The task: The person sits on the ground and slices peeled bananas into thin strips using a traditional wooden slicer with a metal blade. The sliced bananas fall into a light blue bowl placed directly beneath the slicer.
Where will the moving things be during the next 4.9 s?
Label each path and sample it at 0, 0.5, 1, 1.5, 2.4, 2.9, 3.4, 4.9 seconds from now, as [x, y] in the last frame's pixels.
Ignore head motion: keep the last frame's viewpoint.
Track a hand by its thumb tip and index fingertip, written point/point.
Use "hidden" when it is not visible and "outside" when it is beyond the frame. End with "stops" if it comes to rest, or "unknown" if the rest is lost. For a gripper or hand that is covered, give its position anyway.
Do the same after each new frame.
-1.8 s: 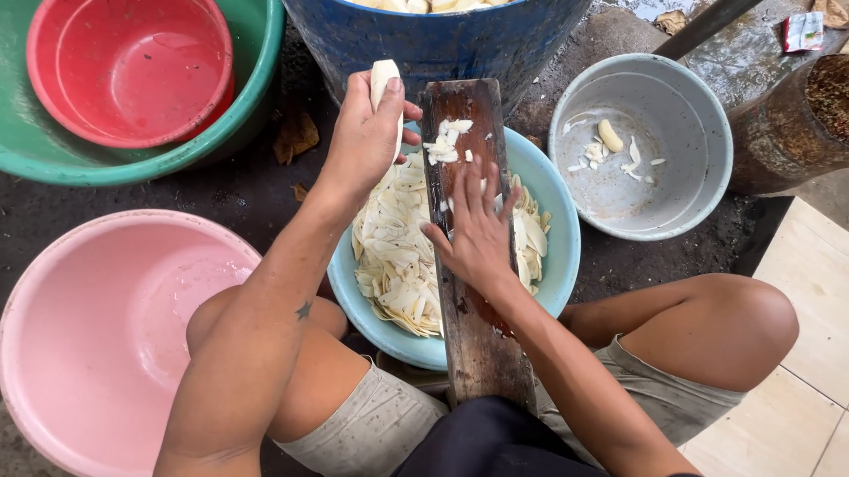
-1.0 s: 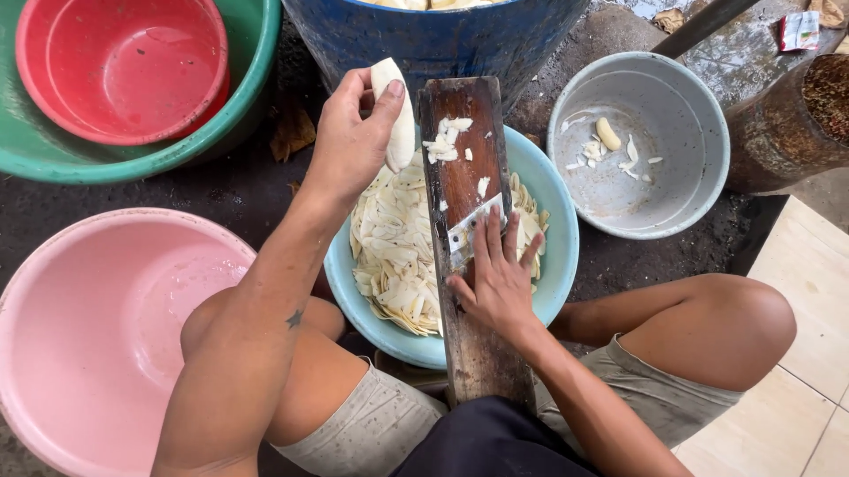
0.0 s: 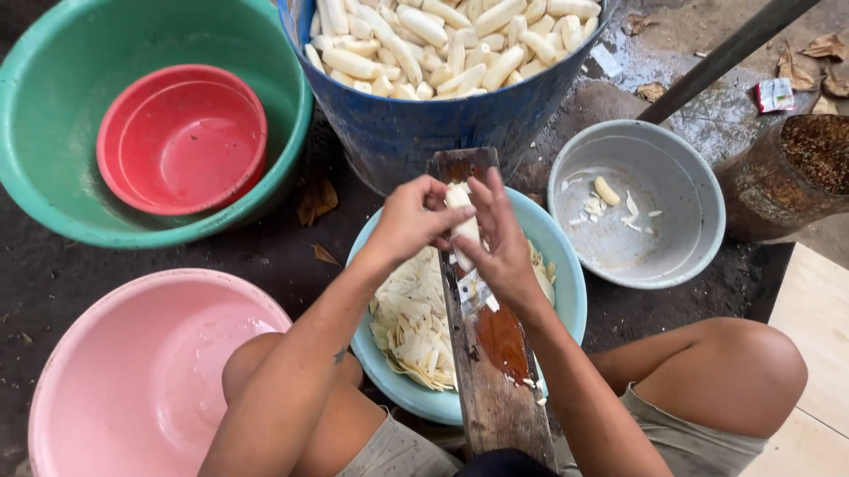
peeled banana: [463, 225] [492, 299] hidden hidden hidden hidden hidden [491, 326]
left hand: [469, 208]/[456, 196] [446, 169]/[445, 174] [445, 168]/[445, 169] [441, 169]/[431, 158] [405, 62]/[378, 70] [464, 51]/[420, 63] [444, 99]/[413, 92] [429, 26]/[413, 6]
right hand: [461, 235]/[496, 170] [486, 299]/[491, 268] [423, 246]/[458, 202] [433, 252]/[468, 206] unknown

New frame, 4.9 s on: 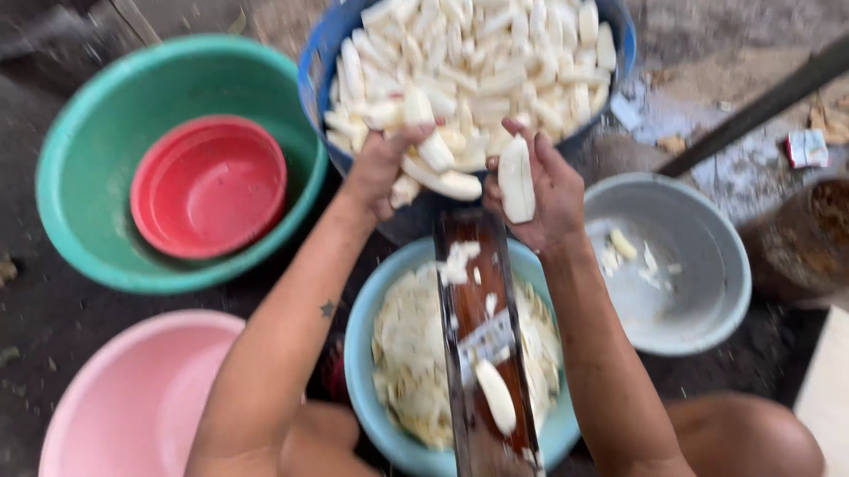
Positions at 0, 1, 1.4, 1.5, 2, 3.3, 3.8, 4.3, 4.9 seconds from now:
bunch of peeled bananas: [427, 152] [449, 300] [467, 319] [463, 305] [414, 278] [394, 279] [394, 285] [392, 278] [397, 270]
thick peeled banana: [516, 179] [485, 291] [493, 315] [488, 300] [437, 266] [419, 266] [419, 272] [417, 266] [419, 256]
curved peeled banana: [443, 180] [464, 346] [475, 375] [474, 363] [434, 328] [416, 327] [417, 333] [417, 328] [419, 317]
long peeled banana: [427, 130] [459, 290] [454, 305] [450, 292] [401, 269] [382, 272] [381, 277] [380, 271] [380, 260]
left hand: [437, 124]/[425, 101] [467, 301]/[449, 239] [462, 314]/[483, 272] [451, 305]/[473, 268] [391, 276]/[408, 239] [370, 275]/[383, 231] [368, 281]/[380, 237] [368, 275]/[379, 233] [367, 265]/[382, 230]
right hand: [532, 148]/[506, 122] [493, 277]/[502, 273] [617, 301]/[559, 260] [557, 316]/[556, 276] [430, 324]/[455, 285] [434, 330]/[462, 290] [429, 323]/[458, 287] [430, 328]/[461, 284] [430, 334]/[459, 289]

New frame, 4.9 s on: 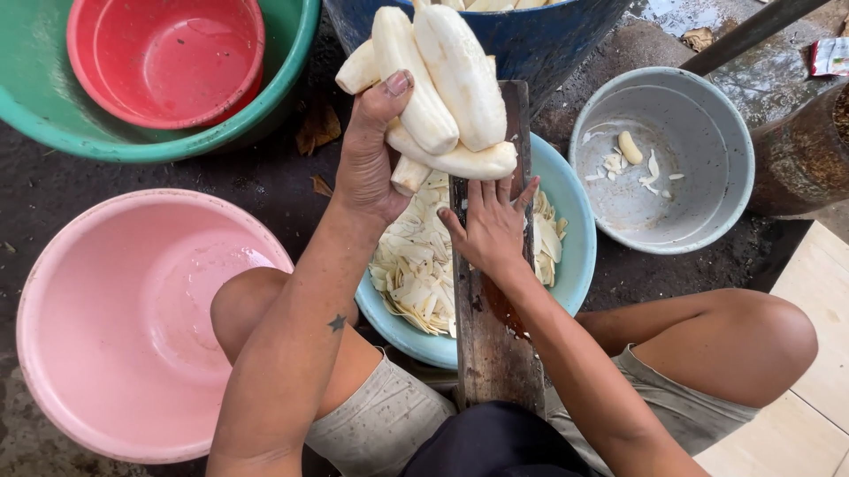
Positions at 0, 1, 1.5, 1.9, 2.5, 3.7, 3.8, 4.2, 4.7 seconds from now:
bunch of peeled bananas: [432, 95] [457, 126] [426, 102] [421, 103] [422, 94] [412, 96] [407, 98] [407, 97] [412, 90]
thick peeled banana: [462, 77] [520, 135] [527, 196] [489, 247] [500, 268] [495, 265] [494, 265] [475, 202] [482, 218]
curved peeled banana: [454, 158] [478, 190] [460, 153] [459, 163] [461, 151] [454, 148] [451, 152] [451, 148] [453, 144]
long peeled banana: [413, 81] [465, 121] [430, 84] [428, 91] [429, 81] [419, 80] [410, 84] [412, 82] [415, 76]
left hand: [400, 79]/[414, 44] [478, 132]/[432, 50] [437, 88]/[399, 27] [433, 94]/[398, 28] [431, 83]/[403, 24] [419, 78]/[392, 26] [412, 79]/[392, 26] [415, 78]/[399, 30] [418, 76]/[388, 19]
right hand: [439, 210]/[473, 164] [524, 121]/[530, 85] [527, 202]/[536, 168] [462, 254]/[502, 205] [467, 286]/[516, 232] [454, 233]/[497, 186] [460, 268]/[510, 217] [447, 207]/[494, 160] [443, 188]/[486, 143]

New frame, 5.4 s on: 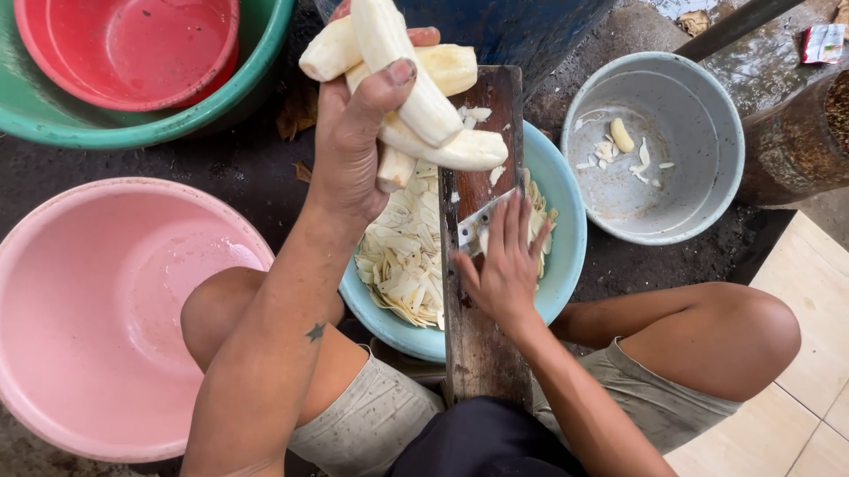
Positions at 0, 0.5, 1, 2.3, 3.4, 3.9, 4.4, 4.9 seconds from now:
bunch of peeled bananas: [398, 90] [397, 92] [403, 88] [403, 82] [412, 90] [419, 90] [419, 90] [423, 95]
left hand: [404, 71]/[379, 9] [402, 74]/[379, 12] [405, 72]/[380, 11] [407, 67]/[377, 3] [410, 71]/[381, 5] [416, 70]/[391, 8] [410, 69]/[386, 11] [414, 80]/[400, 17]
right hand: [453, 248]/[505, 197] [443, 204]/[491, 154] [436, 179]/[478, 131] [449, 248]/[500, 194] [444, 240]/[491, 182] [434, 222]/[479, 163] [429, 183]/[464, 128] [451, 194]/[487, 138]

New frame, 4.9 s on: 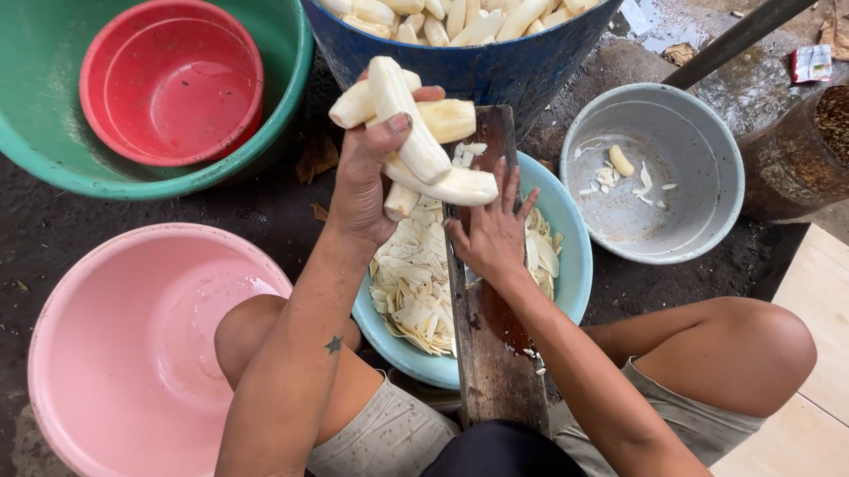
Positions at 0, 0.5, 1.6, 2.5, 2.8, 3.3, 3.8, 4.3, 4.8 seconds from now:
bunch of peeled bananas: [411, 135] [426, 143] [398, 128] [402, 128] [390, 124] [391, 122] [395, 122] [406, 125] [400, 120]
curved peeled banana: [443, 184] [459, 189] [485, 278] [489, 281] [490, 282] [479, 252] [463, 220] hidden hidden
long peeled banana: [406, 121] [425, 128] [401, 118] [405, 119] [391, 118] [394, 114] [398, 115] [411, 118] [403, 112]
left hand: [401, 124]/[389, 75] [424, 128]/[404, 74] [400, 120]/[382, 69] [402, 119]/[385, 69] [387, 120]/[376, 69] [389, 118]/[373, 66] [397, 115]/[383, 67] [406, 117]/[389, 68] [399, 115]/[383, 64]
right hand: [451, 221]/[481, 168] [482, 214]/[496, 157] [465, 288]/[490, 244] [432, 217]/[472, 168] [461, 292]/[496, 241] [453, 263]/[490, 212] [440, 231]/[479, 180] [431, 223]/[474, 171] [440, 240]/[477, 187]

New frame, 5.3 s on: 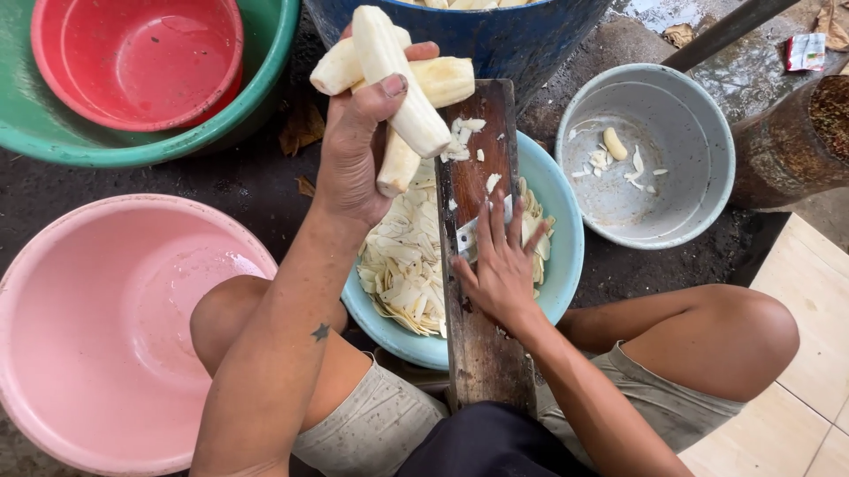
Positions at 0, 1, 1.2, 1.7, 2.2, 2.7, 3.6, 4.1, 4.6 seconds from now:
bunch of peeled bananas: [395, 90] [420, 105] [429, 111] [399, 108] [399, 112] [400, 114] [401, 107] stops
long peeled banana: [398, 82] [434, 101] [455, 103] [544, 176] [527, 235] [485, 265] [462, 177] [470, 193] [474, 222]
left hand: [395, 85]/[377, 24] [438, 98]/[408, 31] [444, 96]/[417, 45] [393, 65]/[385, 47] [393, 66]/[385, 46] [395, 69]/[386, 48] [392, 66]/[387, 44] [390, 61]/[386, 41] [387, 61]/[382, 39]
right hand: [450, 253]/[485, 197] [475, 202]/[531, 98] [456, 176]/[489, 126] [607, 133]/[545, 118] [520, 201]/[512, 191] [474, 277]/[497, 243] [433, 194]/[479, 145] [438, 208]/[485, 159] [442, 231]/[490, 182]

